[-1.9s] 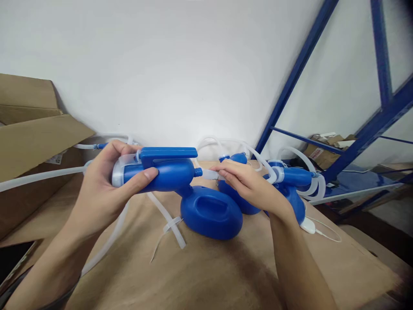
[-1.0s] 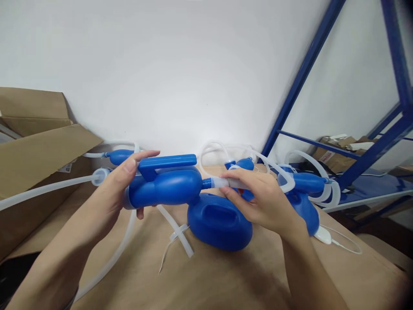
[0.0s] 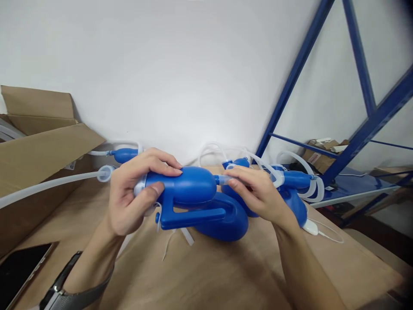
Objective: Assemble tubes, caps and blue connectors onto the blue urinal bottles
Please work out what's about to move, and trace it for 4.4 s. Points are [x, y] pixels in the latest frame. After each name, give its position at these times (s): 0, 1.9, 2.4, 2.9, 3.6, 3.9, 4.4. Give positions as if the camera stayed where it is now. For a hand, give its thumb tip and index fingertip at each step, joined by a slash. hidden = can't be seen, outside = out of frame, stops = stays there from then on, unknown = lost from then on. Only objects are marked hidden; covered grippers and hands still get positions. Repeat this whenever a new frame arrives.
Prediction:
blue connector with hook handle: [183, 188] hidden [154, 167] [167, 171] [196, 179] [189, 175] [180, 172]
translucent white tube: [227, 180] hidden [231, 155] [227, 156] [230, 166] [228, 160] [225, 156]
right hand: [229, 180]/[219, 181] [206, 158]/[187, 169] [200, 164]/[191, 175] [197, 165]/[197, 182] [197, 164]/[202, 183] [196, 163]/[194, 180] [196, 162]/[195, 175]

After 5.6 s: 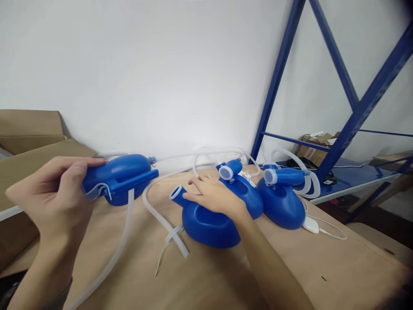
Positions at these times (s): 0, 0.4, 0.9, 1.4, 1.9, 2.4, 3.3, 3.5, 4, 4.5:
blue connector with hook handle: [119, 173] [156, 190] [170, 197] [168, 212] [168, 212] [168, 212] [168, 212] [168, 212] [168, 212] hidden
translucent white tube: [190, 154] [188, 176] [160, 179] [157, 181] [152, 184] [166, 181] [161, 198] [162, 199] [162, 200] [132, 209]
white tube cap with strap: [174, 234] [174, 234] [174, 234] [172, 227] [170, 216] [170, 199] [180, 198] [181, 198] [183, 196] [177, 196]
left hand: [84, 164]/[100, 162] [148, 180]/[151, 185] [167, 206]/[175, 196] unknown
right hand: [183, 194]/[187, 188] [203, 219]/[185, 204] [206, 220]/[186, 203] [203, 213]/[187, 197] [202, 215]/[187, 198] [198, 216]/[187, 201] [197, 217]/[186, 201] stops

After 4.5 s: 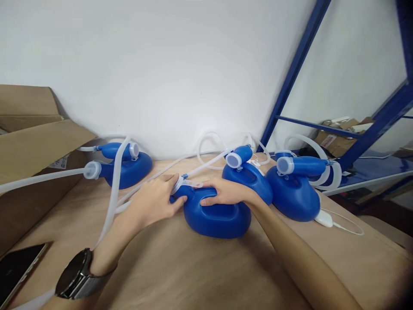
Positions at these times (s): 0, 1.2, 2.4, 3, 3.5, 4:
translucent white tube: [132, 194] [138, 179] [135, 183] [134, 186] stops
white tube cap with strap: [179, 183] [182, 177] [183, 179] [190, 181] stops
left hand: [185, 191]/[180, 182] [189, 190]/[169, 185] [193, 189]/[182, 180] [192, 185]/[190, 184] [189, 182]/[186, 187] [194, 184]/[192, 179]
right hand: [198, 205]/[188, 188] [198, 197]/[191, 184] [195, 198]/[189, 190] [193, 191]/[193, 193] stops

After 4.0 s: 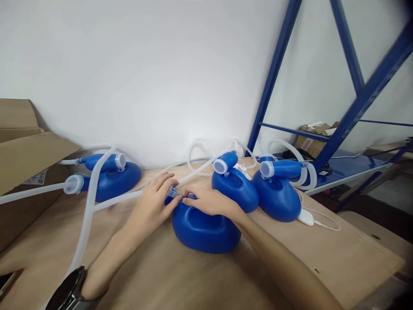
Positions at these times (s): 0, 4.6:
blue urinal bottle: [206, 226] [172, 209]
left hand: [180, 193]/[178, 188] [178, 189]/[175, 173]

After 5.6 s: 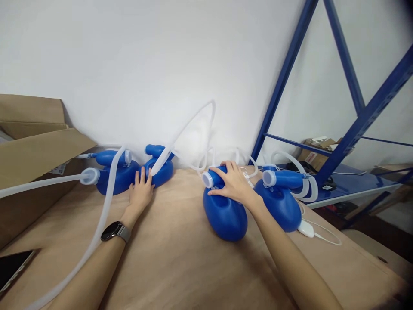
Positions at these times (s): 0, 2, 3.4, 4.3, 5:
blue urinal bottle: [225, 214] [199, 255] [205, 245] [210, 243] [223, 241]
blue connector with hook handle: [217, 177] [194, 197] [199, 196] [204, 197] [174, 178]
translucent white tube: [245, 156] [240, 170] [242, 157] [237, 154] [249, 133]
round white lid with tab: [207, 179] [150, 216] [159, 215] hidden [161, 216]
left hand: [153, 184]/[151, 172] [156, 214]/[161, 206] [159, 219]/[164, 211] [204, 210]/[198, 194] [172, 188]/[166, 168]
right hand: [209, 192]/[211, 168] [184, 210]/[188, 188] [189, 210]/[191, 188] [205, 217]/[209, 177] [210, 177]/[208, 167]

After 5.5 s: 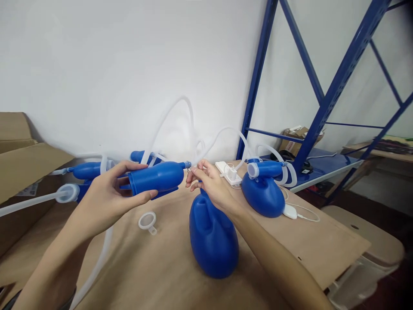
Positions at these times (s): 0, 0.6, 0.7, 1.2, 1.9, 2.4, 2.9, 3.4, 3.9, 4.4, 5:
blue urinal bottle: [214, 235] [214, 235] [214, 235] [214, 235] [214, 235] [214, 235] [213, 235] [207, 228] [206, 234] [208, 243] [204, 241]
blue connector with hook handle: [157, 178] [165, 178] [162, 178] [143, 181] [179, 190] [155, 174] [163, 203] [164, 207] [153, 213] stops
translucent white tube: [226, 128] [231, 128] [229, 127] [229, 115] [259, 128] [247, 128] [210, 144] stops
left hand: [154, 193]/[145, 172] [157, 192]/[150, 170] [158, 188]/[148, 172] [156, 192]/[157, 172] [172, 182]/[176, 196] [152, 182]/[159, 166] [160, 208]/[163, 198] [169, 201]/[169, 189] [191, 190]/[186, 174] [194, 193]/[190, 177] [194, 191]/[184, 169]
right hand: [190, 167]/[200, 170] [193, 168]/[205, 166] [193, 165]/[206, 165] [205, 149]/[202, 153] [226, 142]/[220, 155] [229, 145]/[230, 148] [200, 184]/[209, 167] [194, 184]/[190, 170] [191, 186]/[184, 178] [192, 181]/[188, 184] [189, 177]/[188, 180]

